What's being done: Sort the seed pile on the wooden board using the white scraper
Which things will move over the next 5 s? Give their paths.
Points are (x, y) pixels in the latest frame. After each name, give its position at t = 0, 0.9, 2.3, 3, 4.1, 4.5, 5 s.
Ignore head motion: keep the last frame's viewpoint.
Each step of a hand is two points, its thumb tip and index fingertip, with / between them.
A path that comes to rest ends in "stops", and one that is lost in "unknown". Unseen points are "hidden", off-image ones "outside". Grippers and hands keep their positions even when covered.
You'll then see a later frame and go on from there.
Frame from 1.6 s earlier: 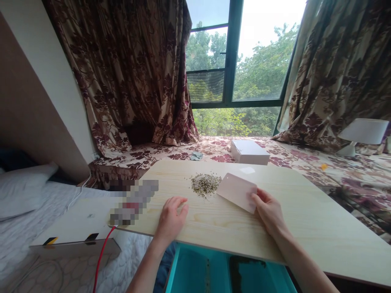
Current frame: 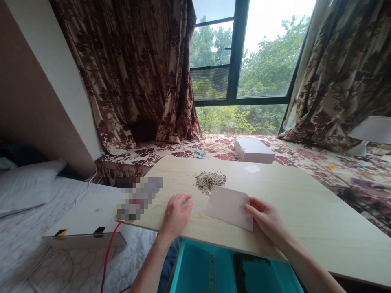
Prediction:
white plastic scraper: (230, 208) (228, 191) (242, 186) (236, 189) (233, 188) stops
right hand: (242, 202)/(238, 201) (240, 189)/(238, 186) (254, 185)/(253, 182) (251, 188)/(248, 184) (247, 186)/(244, 183) stops

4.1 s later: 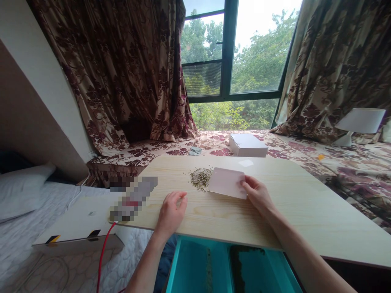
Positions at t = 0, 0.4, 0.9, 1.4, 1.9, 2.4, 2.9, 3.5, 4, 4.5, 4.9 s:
white plastic scraper: (227, 183) (227, 182) (226, 184) (225, 184) (223, 181) (224, 183) (215, 184) (205, 192) (214, 213) (243, 229) (262, 235)
right hand: (240, 180)/(237, 178) (240, 179)/(237, 177) (239, 180)/(236, 177) (239, 180)/(236, 178) (234, 176)/(231, 174) (235, 179)/(232, 175) (225, 177)/(221, 174) (215, 182)/(211, 182) (226, 194)/(221, 195) (255, 209)/(252, 209) (277, 221)/(272, 221)

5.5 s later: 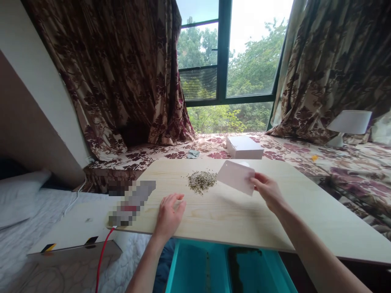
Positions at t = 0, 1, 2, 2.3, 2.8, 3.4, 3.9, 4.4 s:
white plastic scraper: (236, 177) (230, 187) (229, 190) (230, 195) (227, 190) (222, 189) (220, 190) (211, 197)
right hand: (248, 177)/(247, 175) (243, 186)/(238, 181) (243, 186)/(238, 182) (243, 188)/(237, 185) (239, 185)/(236, 183) (234, 184)/(231, 182) (231, 186)/(229, 184) (220, 186)/(217, 187)

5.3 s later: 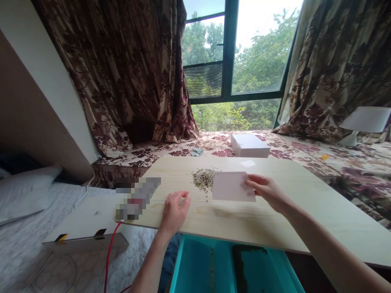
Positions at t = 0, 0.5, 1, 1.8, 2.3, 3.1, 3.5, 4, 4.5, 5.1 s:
white plastic scraper: (233, 186) (224, 185) (214, 184) (247, 224) (237, 177) (235, 184) (235, 185) stops
right hand: (243, 180)/(240, 178) (233, 180)/(231, 178) (222, 178)/(220, 177) (251, 204)/(250, 205) (248, 175)/(246, 173) (248, 180)/(245, 177) (248, 181)/(245, 178) (250, 183)/(245, 179) (249, 183)/(245, 179) (246, 183)/(243, 179)

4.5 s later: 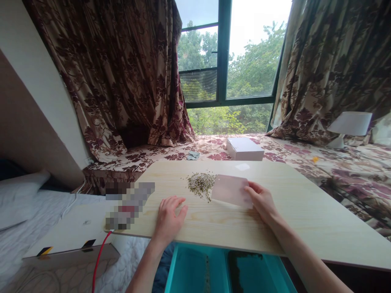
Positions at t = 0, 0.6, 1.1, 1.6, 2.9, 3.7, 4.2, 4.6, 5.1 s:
white plastic scraper: (231, 190) (228, 191) (229, 191) (225, 191) (212, 195) (246, 254) (230, 189) stops
right hand: (243, 186)/(239, 183) (240, 187)/(237, 183) (242, 187)/(238, 183) (237, 187)/(235, 185) (221, 185)/(219, 186) (248, 224)/(247, 226) (241, 185)/(238, 182) (243, 187)/(239, 183) (243, 188)/(238, 184)

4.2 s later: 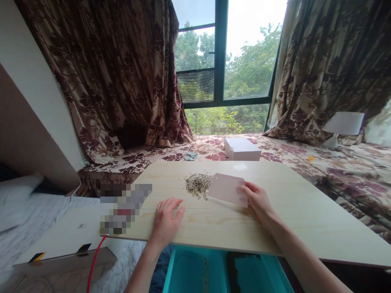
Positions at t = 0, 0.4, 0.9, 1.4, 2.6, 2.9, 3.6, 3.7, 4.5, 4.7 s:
left hand: (182, 206)/(183, 201) (182, 205)/(183, 201) (182, 206)/(183, 201) (182, 206)/(184, 201) (182, 205)/(184, 201) (182, 206)/(184, 201) (182, 206)/(184, 201) (182, 206)/(184, 201) (186, 211)/(190, 205) (181, 198)/(183, 190)
right hand: (239, 185)/(235, 181) (240, 187)/(236, 183) (240, 188)/(236, 184) (246, 182)/(244, 179) (239, 184)/(237, 182) stops

